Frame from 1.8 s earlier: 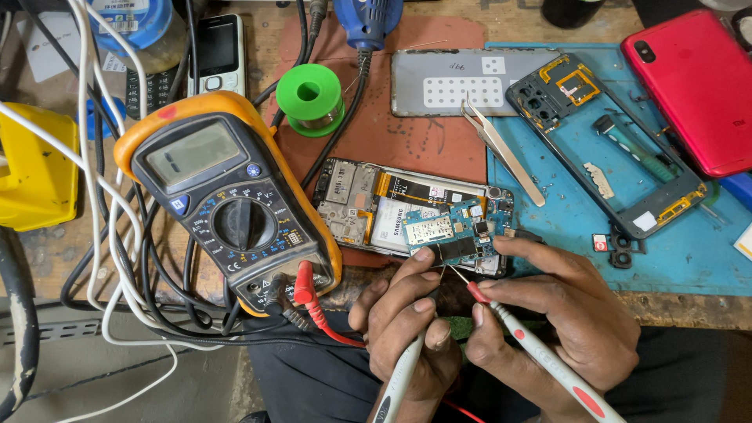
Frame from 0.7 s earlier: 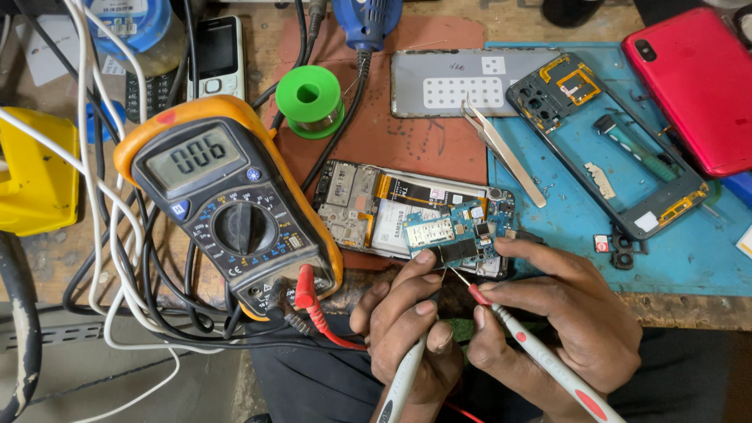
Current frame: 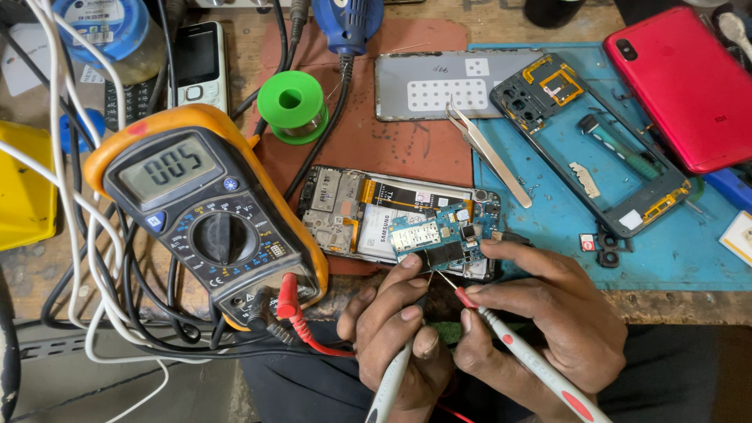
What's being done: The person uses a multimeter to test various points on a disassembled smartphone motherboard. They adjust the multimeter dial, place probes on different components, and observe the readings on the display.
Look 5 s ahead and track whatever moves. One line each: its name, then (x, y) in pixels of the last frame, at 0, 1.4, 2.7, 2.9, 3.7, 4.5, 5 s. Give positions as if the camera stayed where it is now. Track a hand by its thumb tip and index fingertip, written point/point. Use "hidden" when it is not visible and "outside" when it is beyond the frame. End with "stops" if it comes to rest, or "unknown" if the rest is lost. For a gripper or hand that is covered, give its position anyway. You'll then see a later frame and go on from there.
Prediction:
red-tipped multimeter probe: (522, 350) (522, 354) (479, 328) (466, 334) (404, 318) (394, 302) (389, 301)
black-tipped multimeter probe: (397, 370) (392, 371) (437, 359) (439, 359) (393, 353) (389, 334) (383, 333)
curved metal tweezers: (489, 154) (489, 154) (489, 154) (489, 154) (489, 154) (568, 122) (556, 299)
left hand: (423, 333)/(407, 313) (421, 339)/(402, 317) (512, 395)/(470, 350) (494, 380)/(478, 343) (431, 320)/(421, 326) (419, 289)/(413, 307) (434, 285)/(409, 304)
right hand: (451, 329)/(479, 286) (452, 321)/(484, 287) (497, 377)/(466, 306) (471, 363)/(481, 281) (575, 177)/(603, 145) (564, 153)/(555, 132) (539, 278)/(536, 253)

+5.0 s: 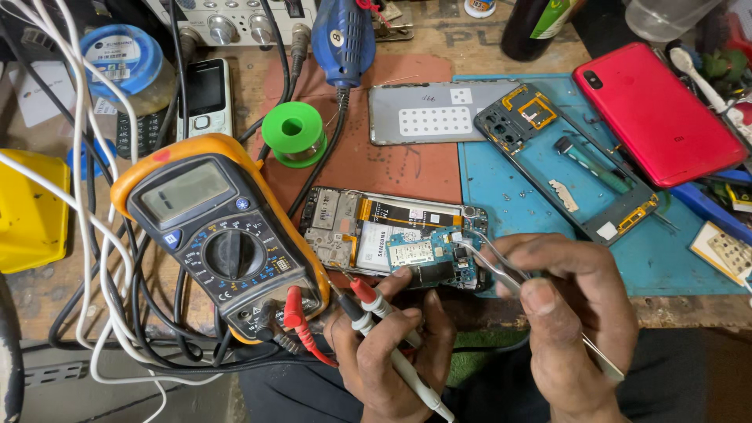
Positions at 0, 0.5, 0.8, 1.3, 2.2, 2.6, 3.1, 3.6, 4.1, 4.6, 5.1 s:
red-tipped multimeter probe: (387, 314) (393, 313) (397, 316) (396, 319) (393, 320) (393, 323) (394, 325) (394, 329) (387, 326) (398, 333) (418, 365)
black-tipped multimeter probe: (382, 345) (389, 345) (389, 346) (390, 350) (386, 350) (387, 351) (390, 353) (391, 355) (385, 353) (394, 361) (403, 386)
curved metal tweezers: (543, 305) (528, 312) (534, 305) (531, 306) (538, 312) (538, 311) (544, 316) (543, 321) (552, 320) (556, 327) (498, 183)
left hand: (429, 298)/(406, 315) (458, 308)/(415, 317) (463, 310)/(416, 318) (459, 306)/(412, 324) (464, 315)/(407, 324) (462, 311)/(406, 324) (450, 307)/(410, 326) (447, 312)/(419, 334) (472, 323)/(406, 329) (471, 327)/(417, 342) (505, 373)/(434, 371)
right hand: (526, 286)/(522, 263) (472, 319)/(479, 279) (469, 316)/(477, 280) (467, 312)/(477, 280) (473, 314)/(481, 288) (470, 313)/(478, 289) (471, 321)/(475, 297) (479, 334)/(474, 306) (492, 327)/(495, 306) (496, 320)/(499, 295) (461, 225)/(495, 177)

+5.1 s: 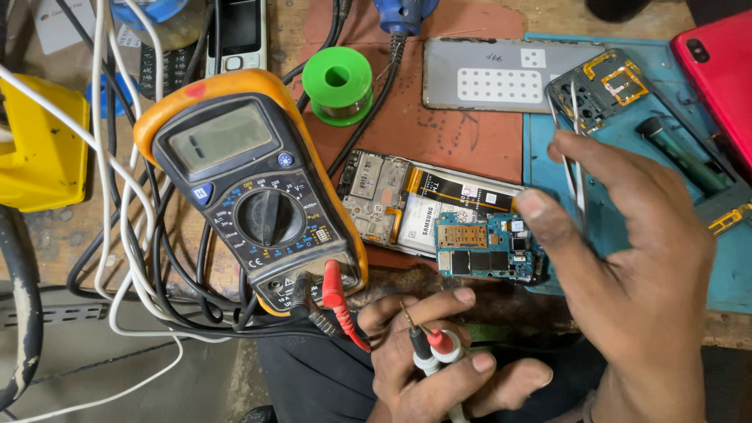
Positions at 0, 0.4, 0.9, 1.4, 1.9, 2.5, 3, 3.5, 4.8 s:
red-tipped multimeter probe: (452, 356) (464, 369) (660, 336) (558, 298) (587, 336) (567, 348) (558, 358) (557, 356) (552, 363)
black-tipped multimeter probe: (435, 376) (438, 382) (418, 365) (453, 385) (439, 359) (453, 356) (450, 360) (452, 359) (458, 362)
curved metal tweezers: (572, 165) (562, 146) stops
blue smartphone motherboard: (484, 247) (484, 247) (484, 247) (478, 238) (481, 231) (492, 244) (491, 247) stops
left hand: (548, 376)/(474, 366) (535, 404)/(495, 373) (521, 400)/(450, 347) (445, 359)/(434, 335) (466, 363)/(458, 305) (456, 329)/(451, 306) (461, 381)/(452, 321) (471, 379)/(454, 319) (476, 371)/(457, 321)
right hand: (522, 209)/(573, 156) (500, 371)/(509, 355) (561, 322)/(576, 294) (499, 267)/(530, 251) (561, 307)/(579, 263) (544, 359)/(557, 315) (528, 359)/(547, 317) (522, 365)/(546, 311) (527, 370)/(530, 326)

